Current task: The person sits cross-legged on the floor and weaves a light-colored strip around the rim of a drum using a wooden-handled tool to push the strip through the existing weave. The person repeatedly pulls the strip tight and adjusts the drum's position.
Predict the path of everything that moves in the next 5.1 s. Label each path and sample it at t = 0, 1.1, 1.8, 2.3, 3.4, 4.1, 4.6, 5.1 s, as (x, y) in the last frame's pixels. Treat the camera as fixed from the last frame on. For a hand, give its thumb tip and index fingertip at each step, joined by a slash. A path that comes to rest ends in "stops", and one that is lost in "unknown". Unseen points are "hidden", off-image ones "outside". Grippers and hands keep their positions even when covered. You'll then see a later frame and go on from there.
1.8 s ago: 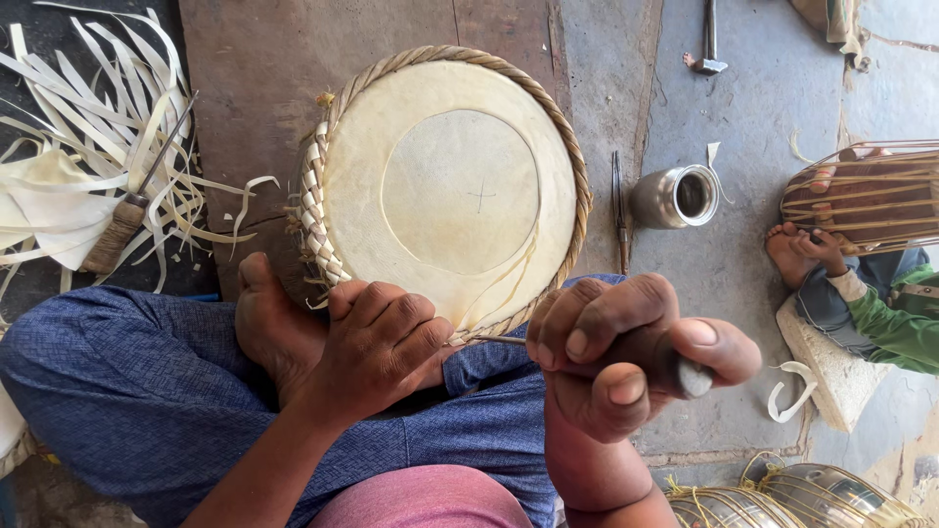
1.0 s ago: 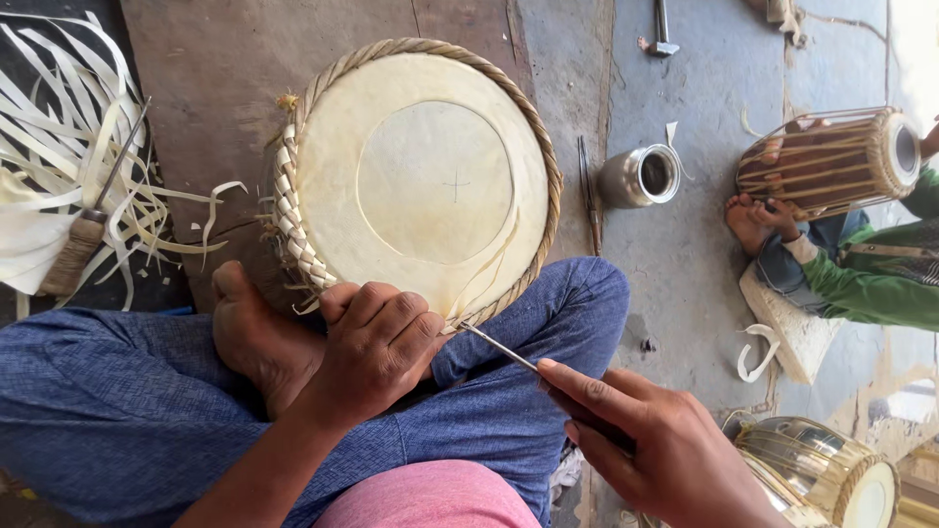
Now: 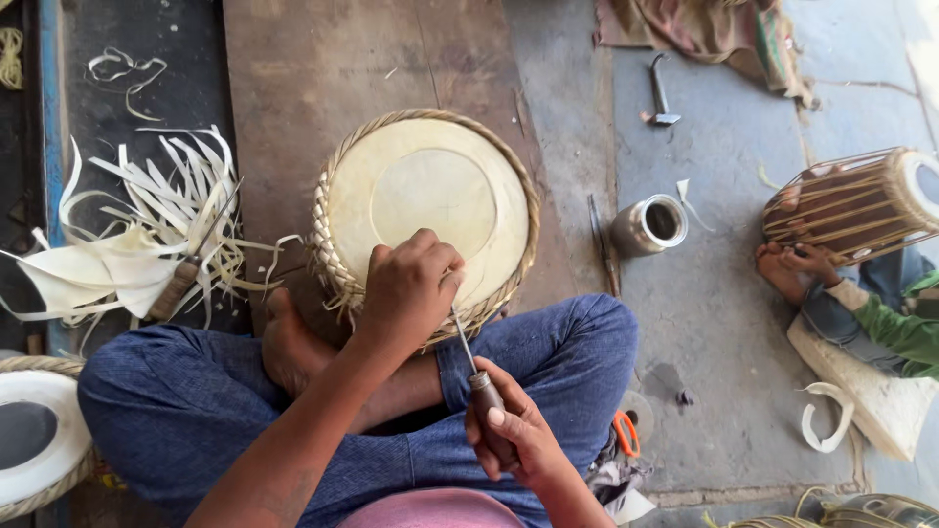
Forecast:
awl with dark wooden handle: (484, 396) (487, 406) (473, 391) (524, 382) (489, 470) (515, 465) (569, 270) (495, 217)
light-colored hide strip: (452, 293) (453, 318) (435, 306) (454, 307) (451, 336) (465, 356) stops
left hand: (461, 278)/(453, 268) (461, 335)/(444, 346) (435, 298)/(419, 306) (457, 326)/(442, 320) (445, 347)/(435, 329) (319, 322)/(308, 268) (439, 362)/(428, 295) (440, 350)/(437, 335)
right hand: (496, 414)/(476, 360) (482, 368)/(492, 352) (458, 411)/(459, 362) (521, 414)/(513, 369) (476, 336)/(462, 358) (557, 494)/(547, 452) (684, 288)/(664, 244) (589, 251)/(594, 206)

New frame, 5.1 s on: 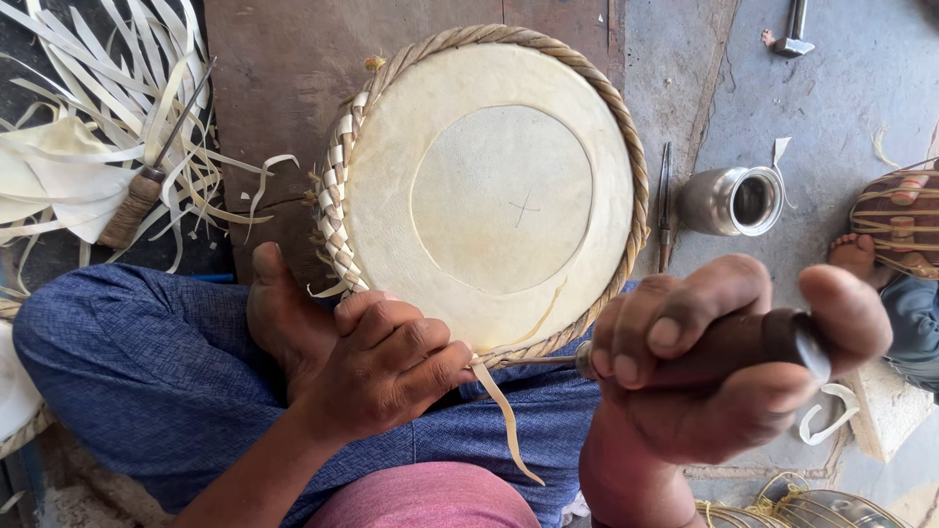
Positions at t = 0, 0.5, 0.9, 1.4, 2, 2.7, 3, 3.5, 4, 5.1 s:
drum with cream head and braided rim: (483, 197) (476, 194) (478, 191) (489, 214) (472, 225) (467, 222) (468, 223) (468, 223) (467, 227) (481, 222)
awl with dark wooden handle: (690, 356) (616, 461) (602, 456) (524, 471) (504, 508) (504, 508) (504, 508) (504, 508) (498, 471) (515, 496)
light-colored hide strip: (506, 418) (506, 418) (506, 418) (506, 418) (534, 479) outside stops
light-colored hide strip: (540, 318) (540, 318) (540, 318) (540, 318) (535, 331) (528, 347) (517, 361) (506, 373) (471, 383) (500, 415)
left hand: (471, 375)/(471, 359) (473, 367)/(471, 347) (479, 365)/(478, 352) (494, 375)/(494, 366) (518, 371)/(520, 369) (541, 405)/(522, 386) (531, 382)/(523, 371) (509, 366)/(500, 368) (464, 344)/(449, 347) (458, 378)/(475, 360)
right hand: (808, 395)/(820, 289) (667, 482)/(679, 453) (621, 495)/(604, 433) (537, 453)/(518, 396) (580, 383)/(539, 360) (572, 324)/(560, 320) (558, 351)/(553, 355) (529, 364)/(537, 352) (482, 444)/(471, 378) (507, 509)/(509, 468)

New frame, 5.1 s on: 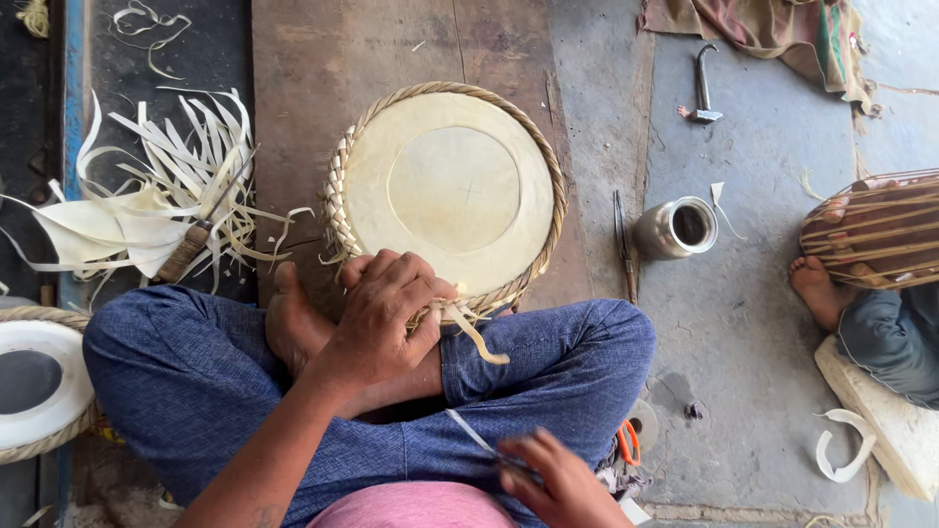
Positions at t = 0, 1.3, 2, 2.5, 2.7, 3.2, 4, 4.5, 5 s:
drum with cream head and braided rim: (446, 199) (444, 204) (449, 217) (457, 157) (465, 139) (458, 133) (465, 140) (463, 157) (448, 180)
awl with dark wooden handle: (506, 462) (486, 461) (504, 482) (537, 329) (543, 254) (538, 221) (498, 221) (478, 292) (455, 321)
light-colored hide strip: (477, 340) (477, 340) (477, 340) (477, 340) (477, 340) (477, 340) (477, 340) (496, 196) (483, 307)
light-colored hide strip: (458, 299) (466, 328) (470, 241) stops
left hand: (439, 318)/(449, 298) (438, 320)/(433, 297) (419, 334)/(380, 252) (459, 218)/(462, 199) (486, 160)/(483, 134) (508, 161)/(478, 115) (502, 181)/(481, 164) (494, 217)/(487, 205) (460, 286)/(466, 283)
right hand: (502, 482)/(502, 448) (485, 320)/(474, 343) (510, 484)/(509, 476) (547, 364)/(543, 322) (541, 295)/(556, 249) (529, 258)/(548, 212) (493, 277)/(513, 222) (456, 320)/(484, 264) (502, 291)/(479, 304)

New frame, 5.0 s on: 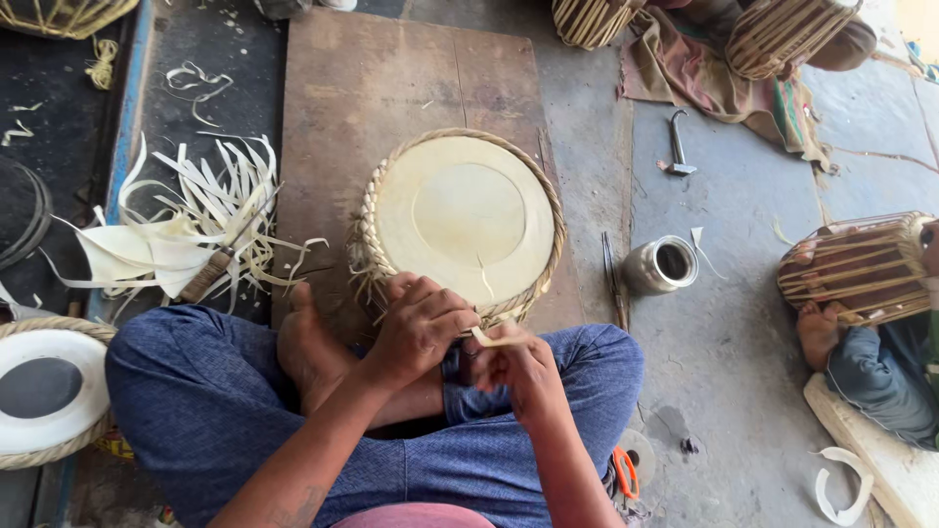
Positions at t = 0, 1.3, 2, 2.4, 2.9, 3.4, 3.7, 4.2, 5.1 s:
drum with cream head and braided rim: (461, 229) (451, 230) (451, 228) (456, 228) (470, 208) (460, 212) (449, 224) (451, 229) (457, 230)
awl with dark wooden handle: (469, 352) (469, 352) (469, 352) (469, 352) (497, 334) (466, 502) (475, 500) stops
light-colored hide strip: (493, 340) (463, 312) (457, 306) (461, 314) (499, 237) (493, 279) (488, 312) (479, 313) (509, 315)
left hand: (469, 324)/(475, 321) (465, 328)/(460, 318) (470, 325)/(465, 306) (466, 335)/(465, 323) (483, 269)/(495, 261) (473, 272)/(475, 268) (458, 328)/(460, 334) (461, 332)/(464, 317) (493, 323)/(486, 321)
right hand: (505, 332)/(483, 345) (502, 335)/(494, 305) (479, 317)/(481, 308) (485, 324)/(493, 314) (473, 359)/(481, 312) (461, 521)/(454, 497) (480, 357)/(492, 334) (468, 369)/(485, 368) outside/(485, 497)

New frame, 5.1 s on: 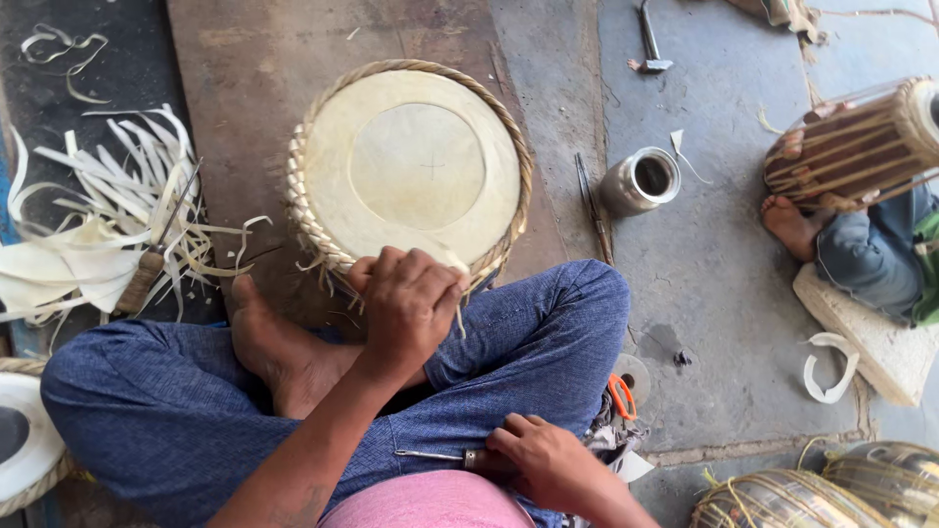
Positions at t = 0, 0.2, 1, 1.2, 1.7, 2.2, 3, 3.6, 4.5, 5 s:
drum with cream head and braided rim: (411, 183) (412, 175) (403, 158) (399, 160) (395, 168) (374, 164) (387, 224) (379, 229) stops
awl with dark wooden handle: (478, 461) (501, 466) (484, 213) (476, 205) (460, 197) (453, 289) (444, 368) stops
light-colored hide strip: (452, 260) (452, 260) (452, 260) (452, 260) (452, 260) (417, 263) (441, 352) (406, 356) (434, 343) (419, 347)
left hand: (468, 281)/(461, 280) (451, 247)/(436, 252) (442, 158)/(397, 117) (442, 154)/(397, 117) (433, 144)/(396, 129) (435, 216)/(423, 193) (429, 328)/(437, 317) (431, 345)/(431, 305) (425, 323)/(419, 317) (437, 328)/(427, 319)
right hand: (506, 486)/(490, 446) (537, 495)/(516, 456) (485, 257)/(497, 203) (483, 255)/(489, 195) (465, 240)/(478, 187) (447, 304)/(467, 263) (461, 347)/(447, 351) (450, 328)/(445, 316) (468, 316)/(466, 298) (448, 320)/(446, 294)

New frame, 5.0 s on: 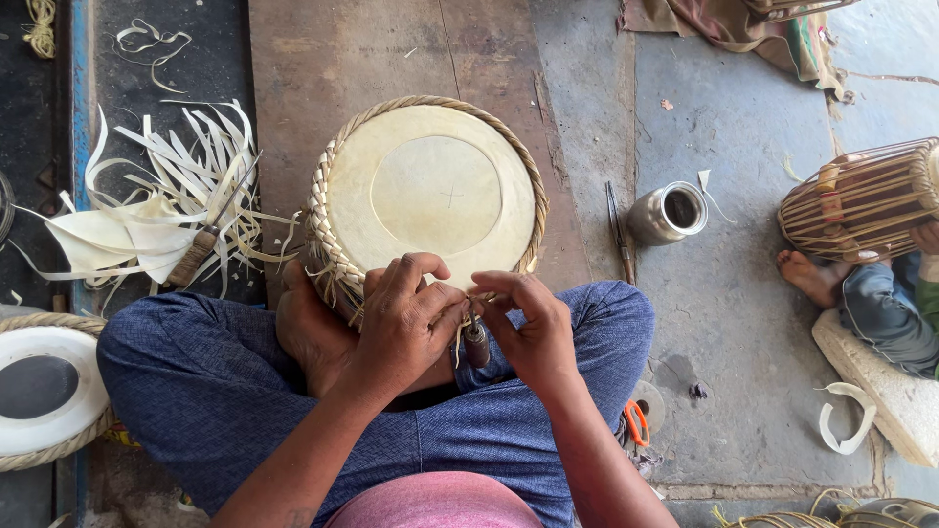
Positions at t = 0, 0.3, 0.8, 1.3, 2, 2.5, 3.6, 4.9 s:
drum with cream head and braided rim: (427, 210) (426, 205) (423, 190) (425, 175) (437, 199) (438, 197) (430, 202) (411, 189)
awl with dark wooden handle: (475, 340) (475, 340) (483, 317) (492, 428) (498, 383) (486, 390) (719, 210) (394, 198)
light-colored hide strip: (469, 298) (468, 296) (449, 236) (477, 254) (514, 279) (490, 289) (490, 289) hidden
left hand: (469, 310)/(462, 299) (472, 320)/(466, 286) (465, 244)/(459, 213) (446, 215)/(448, 189) (467, 310)/(477, 292) (472, 311)/(471, 278) (440, 303)/(438, 287) (412, 268)/(409, 249)
right hand: (479, 305)/(480, 280) (494, 295)/(497, 264) (467, 340)/(464, 299) (481, 449)/(475, 422) (488, 321)/(516, 333) (483, 376)/(496, 364) (751, 198)/(746, 200) (405, 179)/(406, 206)

